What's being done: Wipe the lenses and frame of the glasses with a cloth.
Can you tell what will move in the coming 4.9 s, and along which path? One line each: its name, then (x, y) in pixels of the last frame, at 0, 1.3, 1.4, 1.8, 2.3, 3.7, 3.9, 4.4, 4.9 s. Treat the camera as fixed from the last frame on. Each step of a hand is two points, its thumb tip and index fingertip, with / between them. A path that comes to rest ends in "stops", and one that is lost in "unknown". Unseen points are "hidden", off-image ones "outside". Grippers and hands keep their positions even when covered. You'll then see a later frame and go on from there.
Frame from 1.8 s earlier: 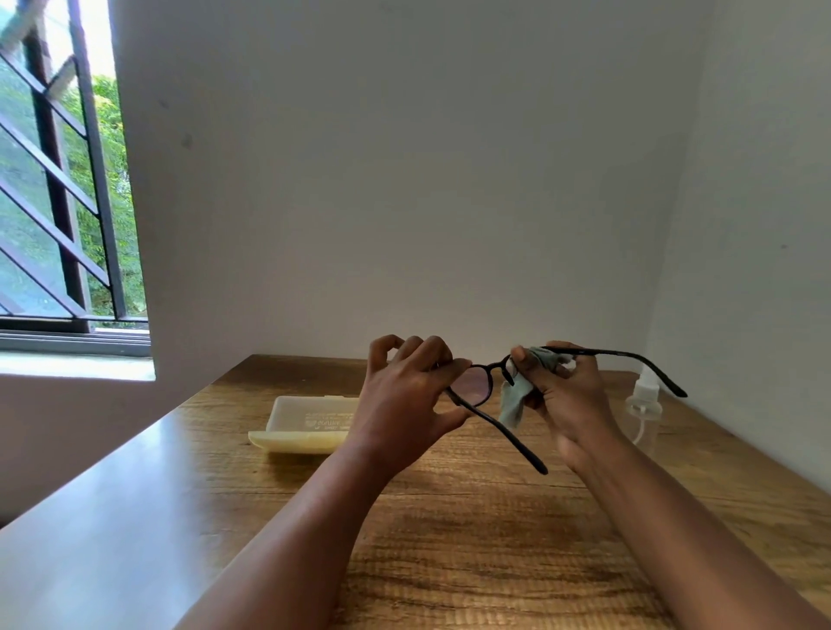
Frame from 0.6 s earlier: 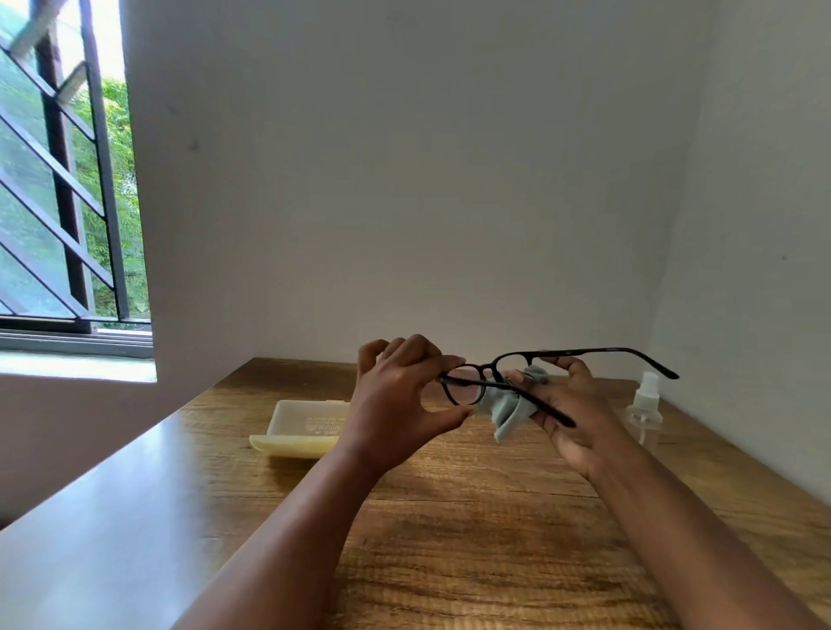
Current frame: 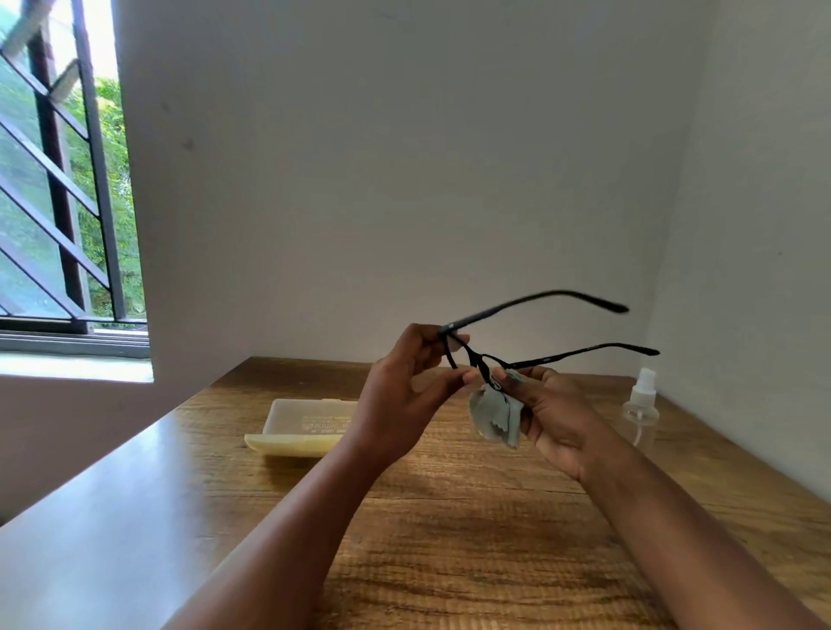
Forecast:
black-framed glasses: (483, 364) (473, 384) (475, 384) (469, 377) (462, 376) (451, 367) (452, 369) stops
grey-green cleaning cloth: (495, 413) (511, 369) (520, 367) (514, 354) (511, 347) (479, 364) (473, 364) (472, 365) (477, 370)
left hand: (473, 373)/(450, 339) (475, 413)/(466, 369) (479, 411)/(467, 367) (483, 398)/(460, 359) (474, 397)/(453, 358) (460, 391)/(444, 351) (462, 391)/(443, 351) (467, 389)/(448, 353) (476, 396)/(455, 357)
right hand: (494, 371)/(497, 369) (525, 336)/(537, 318) (537, 335)/(536, 316) (502, 380)/(489, 331) (514, 355)/(526, 311) (475, 380)/(469, 334) (477, 373)/(466, 337) (465, 391)/(475, 371) (480, 369)/(478, 363)

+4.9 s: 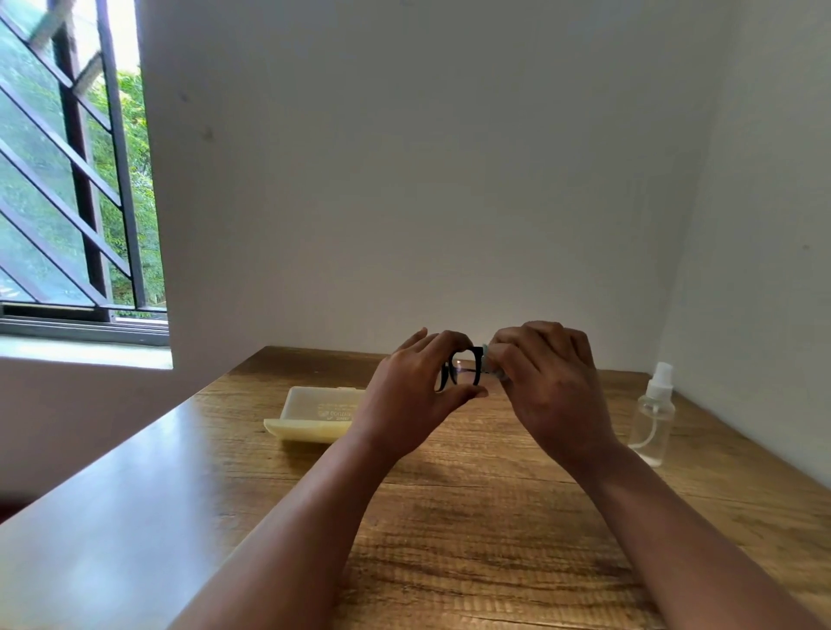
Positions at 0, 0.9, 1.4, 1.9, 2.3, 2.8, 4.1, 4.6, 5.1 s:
black-framed glasses: (473, 362) (467, 357) (465, 364) (459, 353) (460, 350) (464, 357) (464, 353) (467, 360) (459, 344)
grey-green cleaning cloth: (492, 360) (496, 349) (477, 354) (555, 340) (565, 335) (502, 348) (538, 342) (480, 351) (562, 326)
left hand: (491, 385)/(470, 347) (483, 381)/(463, 337) (486, 385)/(467, 338) (474, 377)/(455, 328) (479, 370)/(454, 323) (480, 378)/(462, 332) (477, 375)/(460, 332) (484, 381)/(465, 339) (475, 368)/(450, 324)
right hand: (495, 359)/(494, 353) (498, 352)/(495, 339) (496, 358)/(483, 332) (566, 350)/(560, 334) (569, 347)/(570, 330) (505, 353)/(504, 336) (542, 348)/(538, 333) (491, 347)/(487, 331) (566, 331)/(571, 319)

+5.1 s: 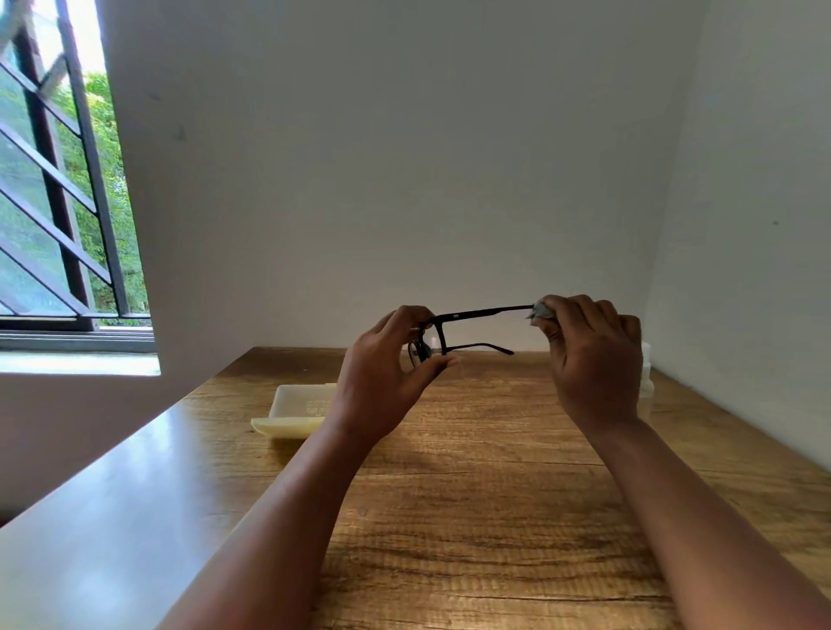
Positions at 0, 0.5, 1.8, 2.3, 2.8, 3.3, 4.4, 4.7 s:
grey-green cleaning cloth: (541, 312) (560, 315) (543, 317) (491, 334) (489, 328) (541, 323) (523, 324) (535, 324)
right hand: (545, 316)/(550, 304) (565, 316)/(562, 302) (544, 325)/(544, 312) (499, 340)/(492, 325) (499, 329)/(489, 320) (542, 329)/(545, 318) (535, 323)/(526, 314) (540, 330)/(535, 312)

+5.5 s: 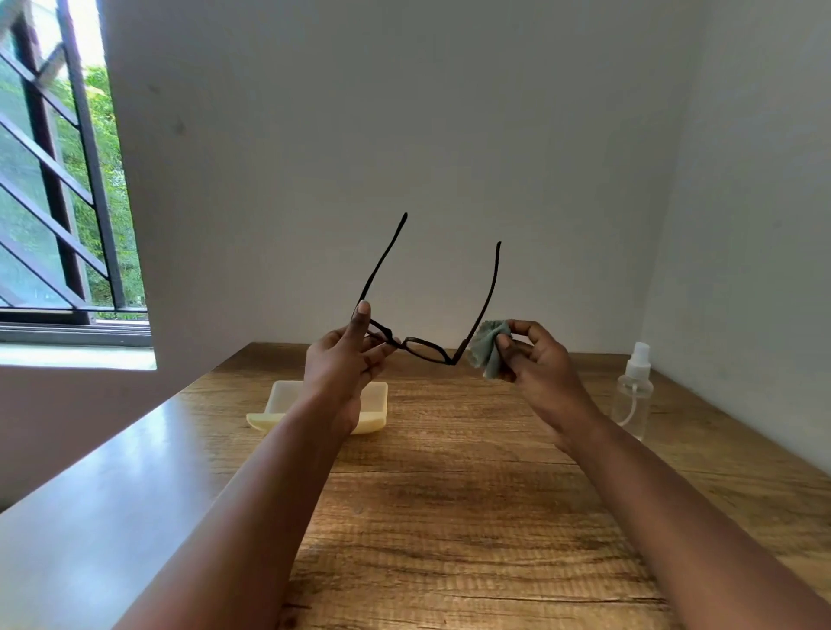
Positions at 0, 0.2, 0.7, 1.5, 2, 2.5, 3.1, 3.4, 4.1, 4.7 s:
black-framed glasses: (408, 342) (408, 338) (425, 324) (415, 307) (474, 360) (454, 348) (474, 370) (477, 377) (448, 349) (478, 380)
grey-green cleaning cloth: (488, 347) (465, 347) (480, 347) (473, 350) (530, 328) (477, 356) (535, 337) (558, 326) (470, 360) (560, 328)
left hand: (369, 307)/(375, 328) (371, 307)/(379, 328) (394, 300)/(378, 273) (435, 356)/(452, 320) (464, 365)/(477, 341) (453, 369)/(454, 337) (466, 384)/(474, 354) (467, 389)/(479, 361) (442, 371)/(452, 343) (467, 384)/(485, 366)
right hand: (500, 339)/(492, 328) (479, 348)/(463, 334) (487, 340)/(473, 333) (478, 335)/(462, 330) (538, 315)/(537, 311) (479, 345)/(509, 322) (539, 328)/(571, 320) (561, 317)/(595, 297) (470, 356)/(497, 319) (560, 321)/(593, 302)

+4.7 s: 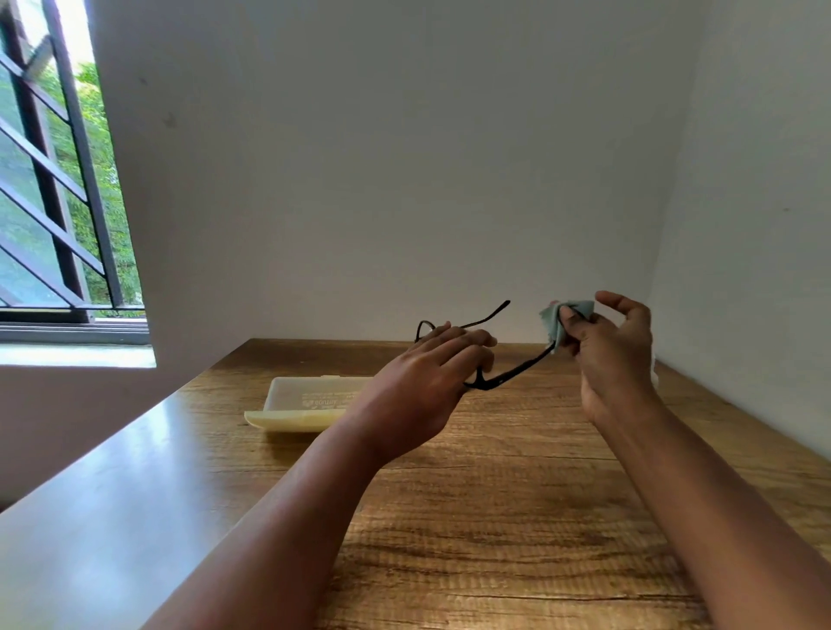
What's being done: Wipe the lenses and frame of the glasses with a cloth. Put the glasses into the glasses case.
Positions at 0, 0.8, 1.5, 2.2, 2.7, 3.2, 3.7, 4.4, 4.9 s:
black-framed glasses: (479, 374) (448, 348) (476, 369) (456, 353) (479, 367) (393, 325) (407, 335) (458, 377) (470, 386)
grey-green cleaning cloth: (562, 320) (474, 352) (561, 320) (490, 345) (570, 310) (521, 368) (516, 410) stops
left hand: (468, 379)/(485, 360) (443, 364)/(452, 341) (464, 377)/(479, 352) (448, 365)/(460, 340) (474, 375)/(486, 347) (387, 294)/(374, 289) (381, 303)/(376, 302) (453, 342)/(412, 300) (474, 358)/(445, 301)
right hand: (562, 313)/(596, 292) (472, 350)/(504, 305) (557, 312)/(588, 294) (488, 338)/(521, 304) (572, 303)/(609, 287) (519, 362)/(526, 353) (519, 332)/(524, 334) (470, 356)/(454, 343) (538, 322)/(543, 281)

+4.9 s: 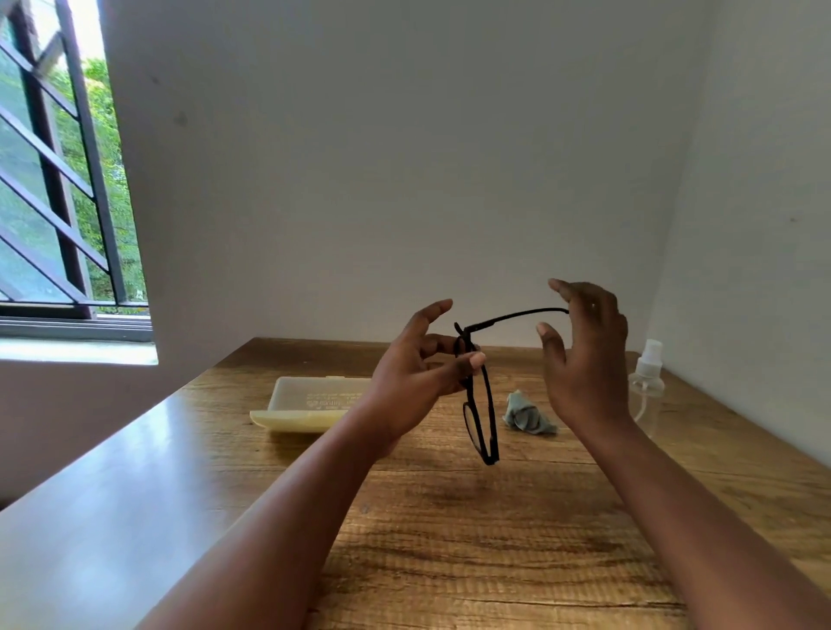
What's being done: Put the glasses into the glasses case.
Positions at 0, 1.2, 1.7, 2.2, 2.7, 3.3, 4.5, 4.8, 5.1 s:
black-framed glasses: (476, 390) (420, 334) (432, 351) (467, 352) (467, 352) (447, 403) (442, 411) stops
translucent yellowish glasses case: (314, 404) (314, 404) (314, 404) (314, 404) (368, 401) (438, 399) stops
left hand: (483, 362)/(454, 304) (394, 312)/(379, 329) (409, 324)/(415, 344) (318, 352)/(302, 338) (306, 381)/(314, 369) (374, 368)/(391, 357) (386, 369)/(397, 355) (389, 370)/(398, 356) (392, 371)/(398, 348)
right hand: (545, 327)/(551, 286) (455, 390)/(462, 313) (460, 382)/(463, 335) (492, 379)/(493, 328) (494, 379)/(492, 325) (475, 421)/(466, 369) (473, 429)/(464, 393) stops

